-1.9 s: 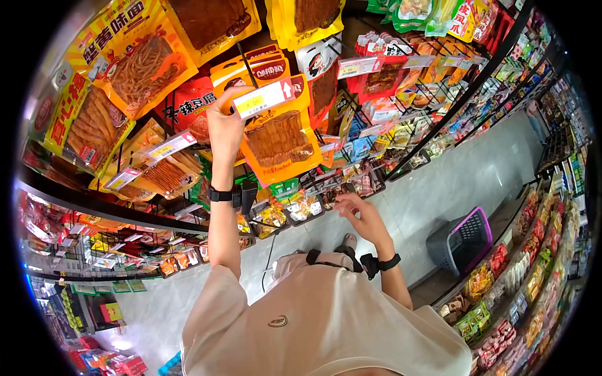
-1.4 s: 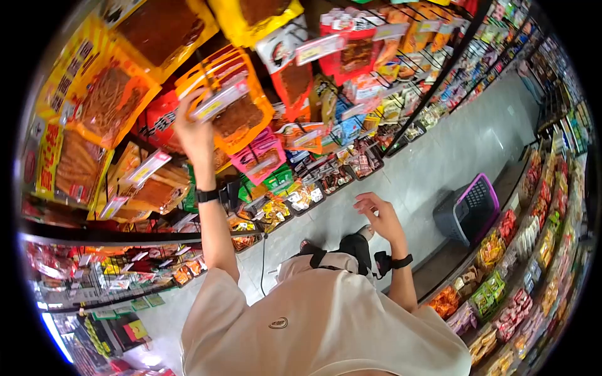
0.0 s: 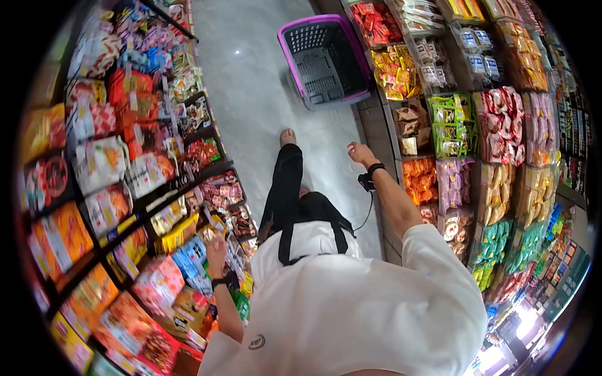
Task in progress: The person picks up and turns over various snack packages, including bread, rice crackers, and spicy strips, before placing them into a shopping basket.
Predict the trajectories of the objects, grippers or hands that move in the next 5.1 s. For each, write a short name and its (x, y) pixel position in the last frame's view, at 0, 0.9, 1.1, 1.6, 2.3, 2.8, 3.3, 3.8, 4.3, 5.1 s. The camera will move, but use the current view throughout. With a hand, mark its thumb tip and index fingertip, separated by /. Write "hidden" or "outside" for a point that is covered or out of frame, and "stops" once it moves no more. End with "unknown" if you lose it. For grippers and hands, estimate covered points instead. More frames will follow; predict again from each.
grey shopping basket with purple rim: (325, 61) (333, 84) (338, 102) (347, 137) (358, 192) stops
orange spicy strip packet: outside outside outside outside outside outside outside (236, 375) (292, 320) (341, 219)
left hand: (220, 239)/(222, 238) (201, 223)/(205, 225) (208, 221)/(211, 220) (223, 254)/(225, 250) (241, 360)/(238, 357) outside outside outside (287, 353)/(282, 347) (270, 373)/(261, 371)
right hand: (351, 147)/(349, 146) (324, 137)/(326, 125) (330, 155)/(334, 153) (347, 171)/(345, 173) (308, 216)/(304, 214) (320, 286)/(315, 283) (314, 306)/(307, 303) (300, 334)/(294, 330) (308, 347)/(300, 338) (355, 262)/(353, 261)

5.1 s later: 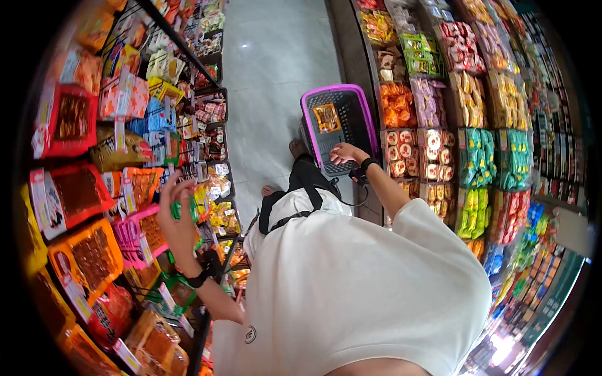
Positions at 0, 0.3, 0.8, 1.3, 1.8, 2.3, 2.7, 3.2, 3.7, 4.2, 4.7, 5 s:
orange spicy strip packet: (88, 261) (88, 261) (88, 261) (88, 261) (88, 261) (88, 261) (88, 261) (88, 261) (82, 247) (115, 248) (222, 183) (247, 163)
left hand: (179, 188)/(169, 168) (156, 223)/(149, 210) (175, 298)/(158, 286) (189, 305)/(176, 296) (202, 322)/(187, 313) (210, 325)/(194, 315) (203, 326)/(185, 314) (128, 276)/(114, 268) (100, 264)/(100, 273) (120, 299)/(126, 299) (180, 237)/(177, 237) (220, 205)/(210, 194)
right hand: (332, 148)/(329, 153) (323, 140)/(319, 141) (299, 141)/(296, 137) (306, 150)/(303, 148) (312, 155)/(308, 153) (312, 156)/(310, 154) (317, 156)/(313, 155) (315, 149)/(312, 149) (313, 149)/(307, 151) (303, 156)/(299, 156) (231, 198)/(227, 178) (256, 178)/(254, 160)

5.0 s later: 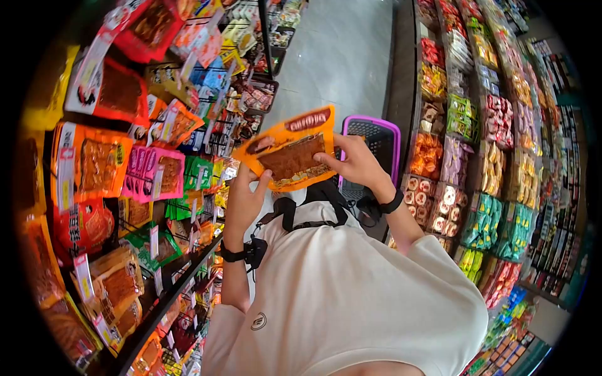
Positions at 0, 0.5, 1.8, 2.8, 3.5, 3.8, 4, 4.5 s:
orange spicy strip packet: (290, 150) (348, 121) (356, 146) (356, 146) (356, 146) (356, 146) (356, 146) hidden
pink snack packet: (160, 175) (160, 175) (160, 175) (160, 173) (273, 159) (319, 128) (334, 127) (382, 140)
left hand: (266, 169)/(258, 157) (263, 118)/(263, 108) (156, 206)/(146, 200) (173, 186)/(172, 191) (242, 162)/(247, 163) (301, 149)/(289, 135) (317, 147)/(307, 131) (313, 148)/(309, 137)
right hand: (316, 155)/(318, 140) (381, 121)/(383, 113) (305, 134)/(302, 133) (316, 194)/(312, 192) (298, 159)/(291, 148) (339, 135)/(333, 128) (352, 133)/(346, 127) (389, 141)/(384, 143)

